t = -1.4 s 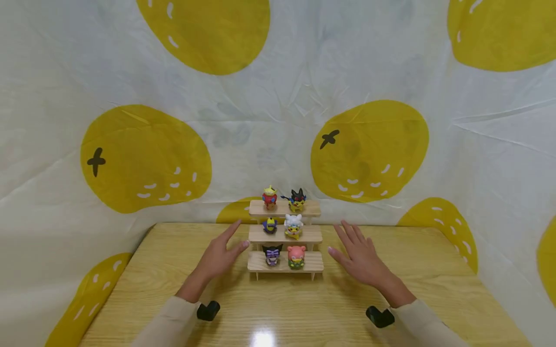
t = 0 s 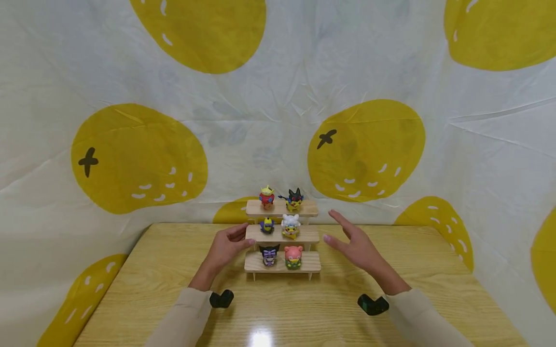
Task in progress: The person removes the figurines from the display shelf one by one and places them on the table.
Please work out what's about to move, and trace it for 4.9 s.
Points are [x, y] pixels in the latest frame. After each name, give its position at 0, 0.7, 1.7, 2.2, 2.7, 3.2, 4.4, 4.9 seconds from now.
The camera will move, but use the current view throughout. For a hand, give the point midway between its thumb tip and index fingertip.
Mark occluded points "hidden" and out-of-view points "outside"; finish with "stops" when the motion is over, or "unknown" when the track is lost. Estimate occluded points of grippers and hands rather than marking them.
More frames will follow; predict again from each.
right hand: [333, 224] [329, 221] [322, 214] [317, 208] [310, 200] [302, 196] [300, 196] [304, 193]

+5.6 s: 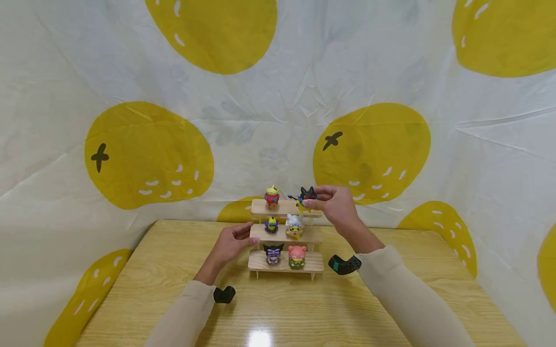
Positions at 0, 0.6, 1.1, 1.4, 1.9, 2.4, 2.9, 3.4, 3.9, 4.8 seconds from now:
black-hooded yellow and blue figurine: [306, 200] [304, 203] [305, 207] [304, 209] [302, 216] [300, 221] [298, 229] [296, 234] [292, 238] [283, 248]
right hand: [311, 197] [310, 202] [311, 206] [310, 210] [308, 217] [306, 223] [303, 230] [300, 236] [297, 241] [290, 249]

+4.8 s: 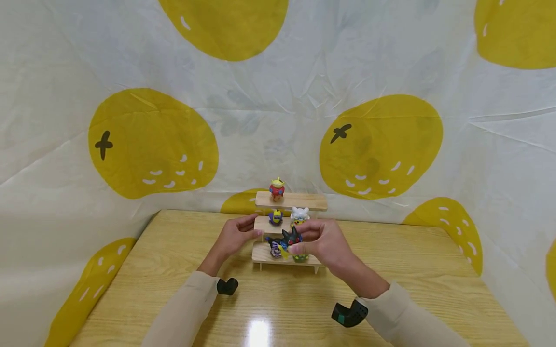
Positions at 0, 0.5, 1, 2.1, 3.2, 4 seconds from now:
black-hooded yellow and blue figurine: [289, 242] [287, 245] [286, 249] [283, 255] [272, 262] [268, 265]
right hand: [295, 244] [294, 247] [291, 249] [287, 257] [278, 263] [273, 267]

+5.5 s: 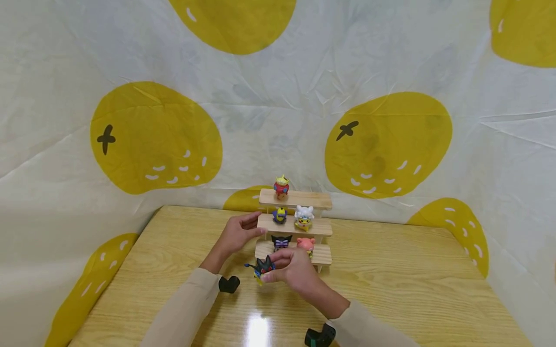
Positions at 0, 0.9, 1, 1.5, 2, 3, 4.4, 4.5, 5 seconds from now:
black-hooded yellow and blue figurine: [264, 269] [263, 270] [262, 270] [260, 270] [259, 270] [258, 273] [253, 276] stops
right hand: [268, 271] [267, 271] [266, 271] [264, 271] [263, 272] [262, 274] [258, 276] stops

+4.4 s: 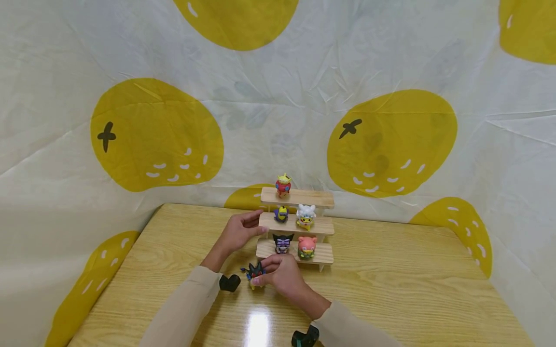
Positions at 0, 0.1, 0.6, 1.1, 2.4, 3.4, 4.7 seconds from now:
right hand: [259, 275] [259, 276] [259, 276] [258, 283] [285, 227] [295, 191] [286, 184]

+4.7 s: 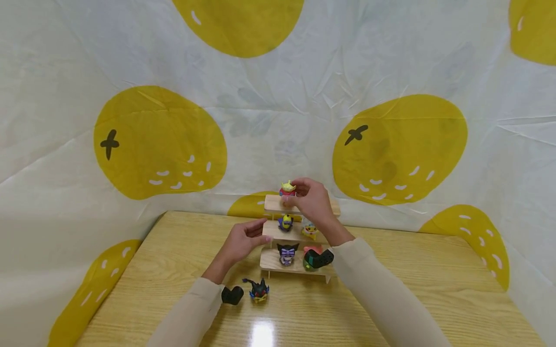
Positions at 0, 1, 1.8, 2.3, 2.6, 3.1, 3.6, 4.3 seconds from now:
red figurine with yellow-green head: [288, 193] [288, 193] [290, 190] [291, 194] [290, 197] [291, 203] [290, 209] [291, 216]
right hand: [291, 191] [290, 189] [295, 186] [295, 191] [294, 195] [295, 201] [294, 207] [296, 213]

